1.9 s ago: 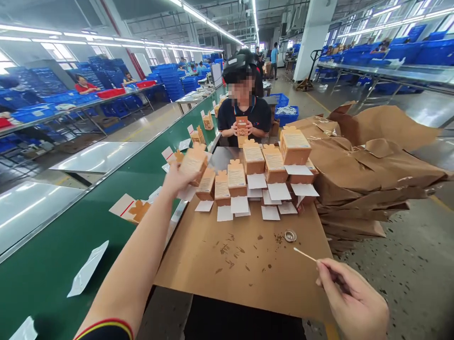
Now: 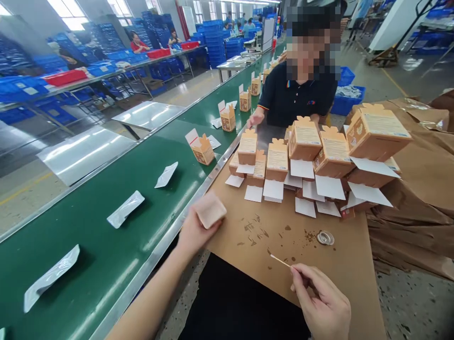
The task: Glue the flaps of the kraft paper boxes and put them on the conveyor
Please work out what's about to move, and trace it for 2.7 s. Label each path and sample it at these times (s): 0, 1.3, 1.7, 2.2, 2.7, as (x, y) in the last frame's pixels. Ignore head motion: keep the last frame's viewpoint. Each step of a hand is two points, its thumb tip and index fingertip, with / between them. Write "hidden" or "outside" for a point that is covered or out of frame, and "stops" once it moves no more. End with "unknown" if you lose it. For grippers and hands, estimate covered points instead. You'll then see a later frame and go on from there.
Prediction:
kraft paper box: (210, 211) (188, 177) stops
kraft paper box: (248, 147) (241, 143) (240, 218) (243, 217) (244, 229)
cotton swab: (282, 262) (339, 262) (335, 244) (255, 246) (286, 263)
left hand: (218, 222)/(204, 208) (243, 147)/(237, 146) (245, 229)/(237, 215) (248, 232)/(242, 214) (248, 246)/(243, 223)
right hand: (294, 269)/(288, 275) (356, 275)/(351, 282) (351, 247)/(342, 253) (260, 246)/(252, 254) (299, 268)/(292, 274)

